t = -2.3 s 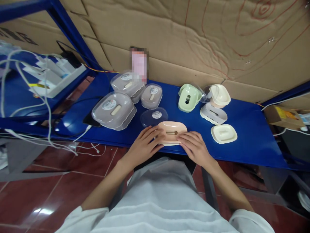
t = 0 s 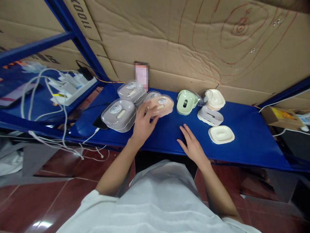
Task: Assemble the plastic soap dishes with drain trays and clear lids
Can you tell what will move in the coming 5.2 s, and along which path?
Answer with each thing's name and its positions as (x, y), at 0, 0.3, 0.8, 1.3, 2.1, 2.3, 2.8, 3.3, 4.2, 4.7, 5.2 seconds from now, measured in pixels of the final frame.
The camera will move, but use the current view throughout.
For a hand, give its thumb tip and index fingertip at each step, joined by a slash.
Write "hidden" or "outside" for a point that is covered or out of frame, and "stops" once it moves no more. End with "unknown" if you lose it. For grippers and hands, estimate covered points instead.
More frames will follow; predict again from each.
pink drain tray: (160, 107) (155, 97) stops
clear plastic lid: (161, 104) (155, 94) stops
green drain tray: (185, 103) (185, 103) (181, 101) (175, 106) (175, 105) (176, 105) (177, 109) (183, 127) (179, 129) (169, 126) (169, 127)
cream soap dish base: (221, 135) (221, 135) (221, 135) (221, 135) (221, 135) (221, 135) (220, 133) (184, 137) (179, 129) (169, 127) (168, 127)
clear plastic lid: (199, 100) (199, 100) (199, 100) (199, 100) (199, 100) (199, 100) (199, 100) (199, 100) (199, 100) (196, 101) (172, 121)
cream soap dish base: (215, 98) (215, 98) (215, 98) (239, 104) (226, 102) (218, 100) (218, 105) stops
pink drain tray: (213, 107) (213, 107) (213, 107) (240, 112) stops
left hand: (158, 115)/(157, 108) (158, 103)/(153, 98) (183, 117)/(184, 108) (175, 115)/(174, 110) (175, 114)/(174, 110) (175, 114)/(175, 110) (174, 116)/(174, 114) (180, 137)/(182, 134) (173, 138)/(177, 136) (166, 136)/(165, 133) (167, 136)/(157, 114)
right hand: (179, 141)/(180, 126) (179, 141)/(178, 129) (186, 114)/(181, 112) (220, 103)/(217, 101) (228, 105)/(227, 104) (218, 106)/(216, 105) (231, 130)/(231, 128) (191, 140)/(193, 126) (188, 137)/(184, 129) (191, 103)/(195, 101) (183, 130)/(178, 122)

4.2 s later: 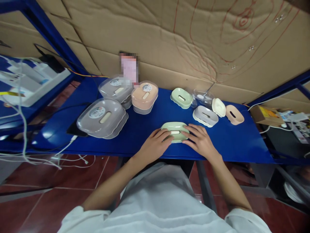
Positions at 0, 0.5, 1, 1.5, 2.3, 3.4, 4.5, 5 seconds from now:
green drain tray: (175, 131) (164, 129) (164, 130) (163, 133) (147, 135) (140, 128) stops
cream soap dish base: (175, 133) (164, 130) (164, 131) hidden hidden hidden hidden hidden
clear plastic lid: (194, 101) (192, 101) (168, 124) (164, 130) (147, 132) (141, 125) stops
grey drain tray: (206, 116) (206, 116) (206, 116) (206, 116) (206, 116) (213, 117) (177, 136) (178, 136)
green drain tray: (182, 98) (182, 98) (182, 98) (182, 98) (170, 103) (182, 104) stops
left hand: (169, 143)/(173, 140) (161, 140)/(160, 136) (162, 140)/(151, 117) (161, 143)/(156, 127) (144, 147)/(138, 140) (174, 148)/(181, 145) (169, 146)/(172, 140) (169, 146)/(172, 140)
right hand: (184, 140)/(181, 132) (186, 103)/(190, 100) (180, 134)/(175, 126) (174, 143)/(168, 137) (171, 118)/(171, 104) (196, 107)/(190, 101) (185, 149)/(181, 138) (208, 101)/(206, 95)

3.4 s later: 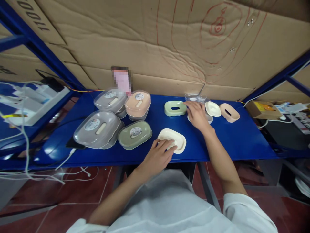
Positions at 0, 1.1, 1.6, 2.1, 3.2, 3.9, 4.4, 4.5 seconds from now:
green drain tray: (135, 135) (135, 135) (135, 135) (135, 135) (135, 135) (134, 144) (133, 150) (132, 149)
clear plastic lid: (135, 132) (135, 132) (135, 132) (135, 132) (135, 132) (130, 141) hidden hidden
grey drain tray: (205, 117) (170, 139) (172, 141) (171, 143) (168, 136) (142, 128) (131, 134) (129, 132)
clear plastic lid: (195, 98) (195, 98) (194, 98) hidden (168, 132) (144, 124) (131, 131) (130, 129)
left hand: (170, 151)/(177, 147) (165, 150)/(167, 144) (165, 150)/(168, 144) (165, 150)/(167, 136) (163, 145)/(164, 135) (141, 147)/(130, 139) (136, 149)/(137, 143) (136, 150)/(136, 143)
right hand: (189, 109)/(182, 104) (181, 151)/(175, 141) (200, 101)/(197, 96) unknown

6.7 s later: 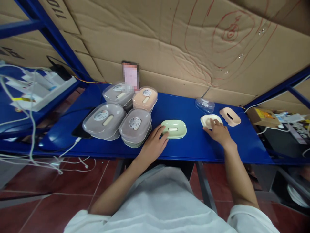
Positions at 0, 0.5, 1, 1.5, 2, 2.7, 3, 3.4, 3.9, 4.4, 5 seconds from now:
green drain tray: (173, 129) (172, 129) (173, 129) (173, 131) (172, 131) (170, 118) (168, 104) stops
clear plastic lid: (205, 104) (205, 104) (203, 105) (178, 121) (173, 128) (171, 115) (168, 101) stops
cream soap dish base: (211, 121) (188, 117) (190, 114) (190, 114) (190, 114) (190, 114) (190, 114) (190, 114) (188, 106) (222, 135) (200, 138)
clear plastic lid: hidden hidden hidden (204, 108) (204, 108) (204, 108) (204, 108) (203, 118) (181, 118) stops
left hand: (167, 139)/(169, 134) (167, 140)/(167, 136) (167, 140)/(168, 136) (168, 140)/(170, 127) (168, 141)/(171, 133) (170, 132)/(171, 120) (176, 133)/(178, 117) (174, 143)/(177, 132) (173, 146)/(175, 137) (173, 146)/(175, 137) (173, 148)/(177, 139)
right hand: (206, 125)/(211, 118) (190, 122)/(187, 115) (205, 106)/(205, 102) (185, 131)/(183, 124) (180, 141)/(178, 131) (194, 129)/(192, 122) (196, 120)/(195, 112) (200, 123)/(202, 117) (192, 115)/(190, 111) (222, 145)/(223, 140) (222, 125)/(227, 118)

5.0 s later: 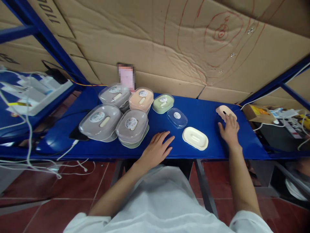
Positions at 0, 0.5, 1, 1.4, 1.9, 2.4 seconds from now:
cream soap dish base: (195, 138) (195, 138) (194, 138) (177, 147) (169, 140) (169, 140)
pink drain tray: (226, 113) (175, 139) (166, 138) (175, 137) (169, 138) (169, 138)
left hand: (171, 147)/(174, 138) (171, 150)/(176, 141) (162, 148)/(165, 144) (171, 148)/(174, 145) (164, 150)/(168, 147) (163, 148)/(165, 138)
right hand: (219, 123)/(223, 116) (190, 149)/(185, 143) (195, 149)/(192, 140) (182, 152)/(179, 141) (180, 147)/(173, 139) (182, 131)/(184, 123)

